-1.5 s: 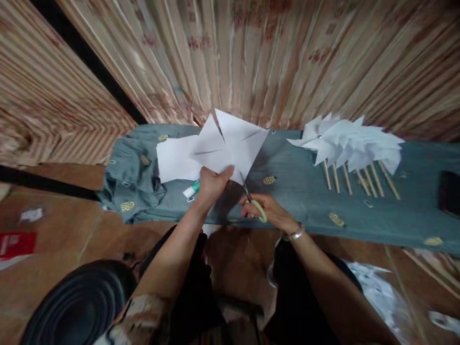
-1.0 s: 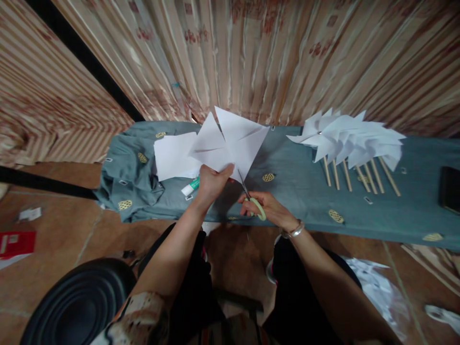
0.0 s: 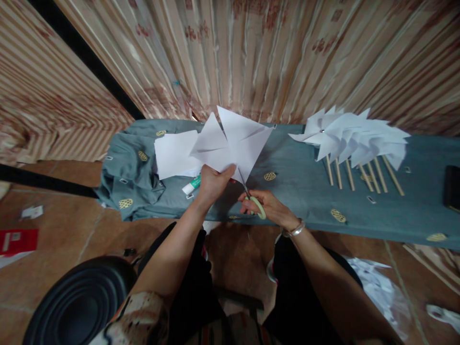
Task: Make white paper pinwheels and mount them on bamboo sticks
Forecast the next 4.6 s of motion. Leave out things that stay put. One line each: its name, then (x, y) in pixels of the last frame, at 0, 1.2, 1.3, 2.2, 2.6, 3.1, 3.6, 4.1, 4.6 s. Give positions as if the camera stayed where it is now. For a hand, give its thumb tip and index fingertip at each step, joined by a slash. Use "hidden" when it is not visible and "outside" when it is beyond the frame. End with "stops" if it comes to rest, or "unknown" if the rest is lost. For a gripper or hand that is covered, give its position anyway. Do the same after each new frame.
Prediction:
white paper square with diagonal slits: (231, 145) (227, 147) (227, 147) (225, 146) (224, 146) (223, 146) (229, 149) (238, 154) (237, 155)
left hand: (236, 165)/(231, 172) (235, 164)/(229, 169) (234, 164)/(228, 168) (233, 164)/(227, 166) (232, 164)/(227, 164) (232, 164)/(226, 165) (237, 168)/(231, 169) (243, 174)/(237, 180) (242, 174)/(237, 178)

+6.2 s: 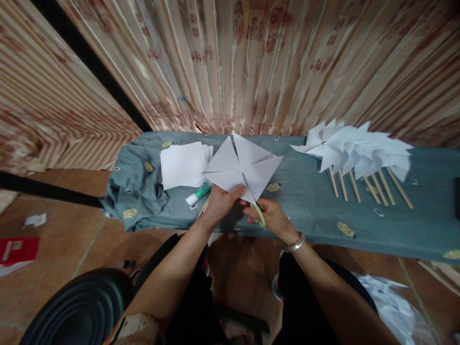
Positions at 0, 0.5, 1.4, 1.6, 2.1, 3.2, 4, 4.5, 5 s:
white paper square with diagonal slits: (241, 168) (242, 168) (231, 166) (238, 172) (256, 187) (249, 194) stops
green-handled scissors: (254, 201) (254, 202) (272, 216) (290, 199) (300, 183) stops
green and white glue stick: (201, 193) (201, 193) (201, 193) (201, 193) (201, 193) (201, 193) (200, 188) (240, 196) (269, 181)
white glue stick cap: (190, 200) (190, 200) (190, 200) (190, 200) (190, 200) (190, 200) (211, 205) (228, 209) (224, 194)
left hand: (246, 187)/(240, 189) (246, 188)/(240, 188) (238, 182)/(233, 182) (243, 188)/(238, 186) (262, 204)/(256, 204) (243, 199)/(250, 192) (202, 195)/(203, 188) (241, 196)/(243, 204) (236, 197)/(235, 190)
right hand: (241, 211)/(241, 210) (241, 211)/(241, 210) (263, 222)/(267, 218) (288, 204)/(296, 191) (299, 189)/(305, 185) (277, 183)/(273, 175) (286, 174)/(281, 172) (242, 190)/(235, 192) (274, 173)/(268, 180)

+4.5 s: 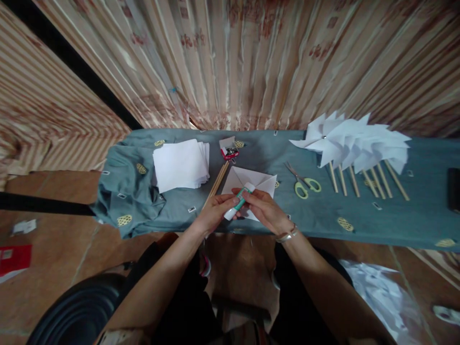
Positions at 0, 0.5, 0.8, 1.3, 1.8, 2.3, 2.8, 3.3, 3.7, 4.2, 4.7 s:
green and white glue stick: (241, 199) (271, 182) (272, 182) (270, 184) (266, 184) (262, 185) (255, 190) (254, 191) (256, 189) (258, 189) (260, 190)
white glue stick cap: (230, 214) (224, 196) (202, 189) stops
left hand: (243, 200)/(245, 205) (236, 198)/(235, 190) (206, 194)/(210, 182) (201, 193)/(210, 186) (247, 214)/(251, 199) (251, 217)/(254, 201) (252, 217)/(254, 200) unknown
right hand: (243, 193)/(235, 194) (275, 173)/(269, 179) (276, 171)/(269, 179) (275, 173)/(268, 181) (266, 181)/(266, 182) (258, 184)/(261, 185) (247, 195)/(251, 186) (246, 196)/(249, 187) (248, 193)/(251, 185) (252, 193)/(254, 185) (254, 195)/(255, 187)

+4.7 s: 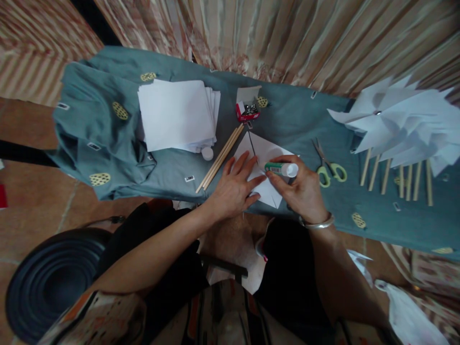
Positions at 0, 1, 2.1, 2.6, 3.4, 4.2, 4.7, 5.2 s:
green and white glue stick: (280, 169) (277, 171) (274, 166) (280, 164) (305, 163) (307, 171) (299, 171) (292, 173)
white glue stick cap: (207, 152) (207, 152) (207, 152) (207, 152) (208, 153) (268, 168) (276, 172) (271, 175)
left hand: (260, 197)/(265, 178) (258, 197)/(266, 179) (259, 197)/(265, 179) (258, 197)/(266, 180) (208, 163)/(213, 147) (265, 174)/(259, 157) (272, 178)/(266, 159) (272, 179)/(264, 160)
right hand: (269, 173)/(273, 163) (266, 176)/(269, 168) (263, 172)/(266, 164) (268, 169)/(272, 161) (316, 153)/(305, 160) (317, 176)/(312, 171) (308, 176)/(306, 170) (303, 179)/(300, 172)

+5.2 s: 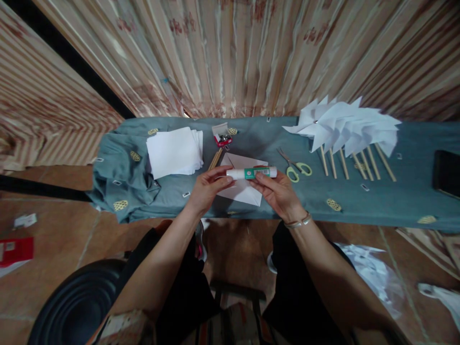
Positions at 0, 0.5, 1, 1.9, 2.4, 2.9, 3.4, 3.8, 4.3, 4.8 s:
green and white glue stick: (254, 173) (251, 175) (234, 180) (202, 172) stops
white glue stick cap: (231, 174) (233, 177) (218, 185) (201, 182) (193, 181) stops
left hand: (235, 178)/(233, 169) (238, 182)/(234, 172) (228, 186)/(226, 179) (212, 184)/(206, 171) (242, 200)/(242, 196) (238, 195)/(242, 186) (238, 197)/(244, 193) stops
right hand: (256, 174)/(258, 171) (251, 175)/(253, 174) (236, 181)/(237, 180) (262, 185)/(253, 180) (260, 191)/(246, 186) (248, 187)/(246, 187) (246, 185)/(243, 185) (247, 185)/(241, 184) (246, 187)/(235, 181) (244, 189)/(235, 181)

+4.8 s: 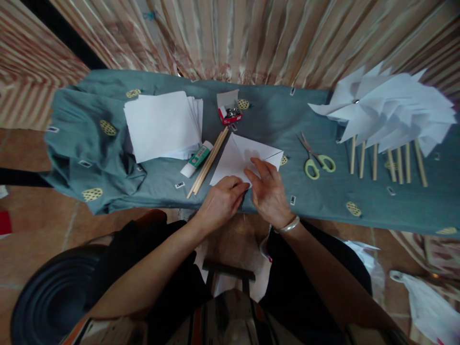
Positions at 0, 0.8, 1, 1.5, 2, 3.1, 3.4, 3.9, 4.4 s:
white paper square with diagonal slits: (245, 164) (247, 166) (247, 165) (249, 167) (252, 169) (256, 171) stops
left hand: (243, 193)/(251, 188) (243, 193)/(250, 189) (243, 193)/(250, 189) (242, 192)/(249, 188) (237, 184)/(246, 182) (240, 186)/(252, 183) (242, 187)/(252, 186) stops
right hand: (252, 184)/(241, 172) (276, 156)/(270, 141) (273, 153)/(268, 142) (280, 154)/(277, 147) (284, 171)/(282, 167) (295, 190)/(288, 178) (300, 184)/(290, 176) (286, 188)/(277, 173) (285, 187)/(277, 179)

